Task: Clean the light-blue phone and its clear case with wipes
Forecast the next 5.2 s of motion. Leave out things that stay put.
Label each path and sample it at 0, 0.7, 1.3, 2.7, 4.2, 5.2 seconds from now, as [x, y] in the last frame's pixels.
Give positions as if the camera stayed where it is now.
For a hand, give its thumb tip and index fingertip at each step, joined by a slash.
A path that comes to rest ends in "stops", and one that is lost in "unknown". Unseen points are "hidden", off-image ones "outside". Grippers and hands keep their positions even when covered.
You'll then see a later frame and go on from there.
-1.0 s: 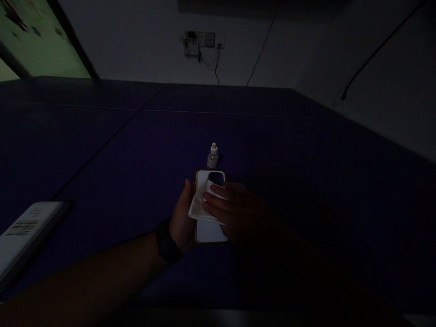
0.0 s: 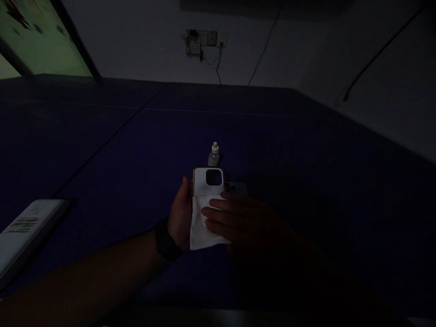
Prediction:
phone case with printed back: [208, 202] [210, 205] [208, 200] [207, 202] [203, 213] [202, 213]
white wipe: [204, 222] [214, 202] [194, 229] [217, 204] [210, 221] [210, 219]
left hand: [186, 177]/[221, 187] [189, 176]/[221, 177] [188, 179]/[212, 198] [187, 175]/[219, 176] [201, 181]/[214, 178] [203, 181]/[213, 180]
right hand: [223, 240]/[209, 226] [225, 223]/[215, 209] [211, 245]/[193, 231] [239, 228]/[221, 209] [222, 232]/[212, 228] [223, 230]/[211, 230]

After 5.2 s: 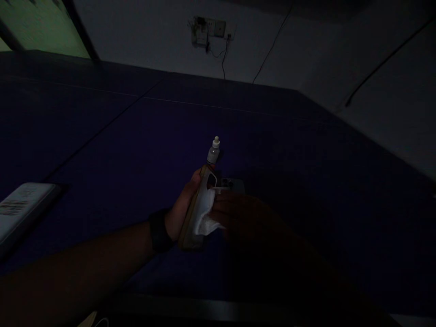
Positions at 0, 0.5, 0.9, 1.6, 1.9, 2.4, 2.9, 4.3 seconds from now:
phone case with printed back: [200, 206] [200, 206] [200, 209] [199, 209] [199, 209] [198, 209] [208, 194] [194, 194]
white wipe: [208, 213] [209, 209] [212, 201] [216, 191] [215, 198] [213, 198] [248, 168] [204, 228]
left hand: [203, 174]/[213, 175] [203, 174]/[215, 175] [202, 174]/[215, 174] [196, 173]/[220, 186] [199, 173]/[217, 175] [198, 174]/[217, 175] [205, 198]/[193, 159] [180, 202]/[180, 160]

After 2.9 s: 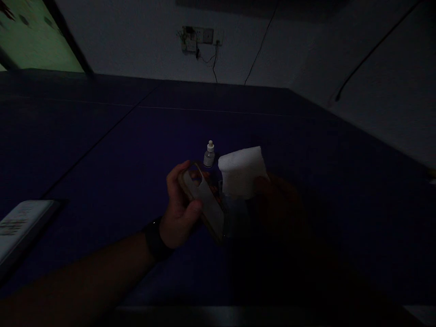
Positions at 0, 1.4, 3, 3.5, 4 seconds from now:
phone case with printed back: [202, 200] [189, 201] hidden [186, 191] [183, 190]
white wipe: [242, 171] [203, 234] [211, 215] [212, 202] hidden
left hand: [199, 204]/[186, 166] [174, 210]/[173, 168] unknown
right hand: [252, 178]/[239, 185] [211, 245]/[197, 245] [213, 226]/[205, 223] [210, 224]/[205, 225] unknown

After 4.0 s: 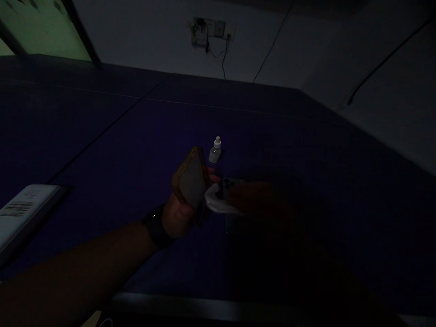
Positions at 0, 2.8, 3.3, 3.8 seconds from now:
phone case with printed back: [191, 182] hidden hidden [202, 227]
white wipe: hidden [211, 238] [210, 235] [211, 252]

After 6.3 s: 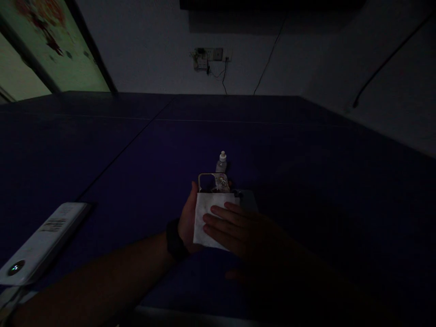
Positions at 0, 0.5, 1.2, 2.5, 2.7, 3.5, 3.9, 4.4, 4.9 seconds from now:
phone case with printed back: [215, 207] [213, 207] [210, 205] [207, 203] stops
white wipe: [212, 218] [223, 206] [224, 222] [219, 229] [225, 218] [218, 220] [224, 214] [226, 224] [227, 216]
left hand: [195, 181]/[228, 191] [193, 179]/[228, 185] [191, 178]/[228, 186] [189, 179]/[223, 180] [188, 180]/[224, 183] [190, 179]/[226, 184] [189, 179]/[226, 183] [188, 179]/[220, 188] [188, 178]/[222, 184]
right hand: [219, 280]/[203, 225] [221, 261]/[210, 213] [228, 265]/[211, 232] [231, 262]/[218, 240] [234, 248]/[220, 232] [234, 243]/[218, 232] [235, 239]/[220, 232] [237, 246]/[221, 237] [241, 239]/[226, 231]

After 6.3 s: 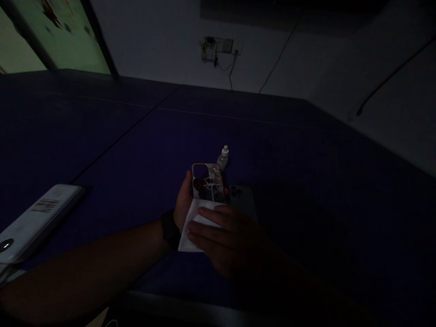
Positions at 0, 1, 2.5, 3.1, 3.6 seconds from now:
phone case with printed back: [208, 195] [208, 195] [213, 203] stops
white wipe: [200, 225] [205, 220] [207, 208] [221, 210] [236, 204]
left hand: [191, 173]/[225, 194] [189, 171]/[222, 189] [198, 176]/[216, 189] [197, 174]/[226, 184] [197, 174]/[228, 183]
right hand: [207, 244]/[189, 235] [210, 240]/[196, 231] [215, 228]/[199, 218] [232, 231]/[216, 223] [240, 225]/[225, 218]

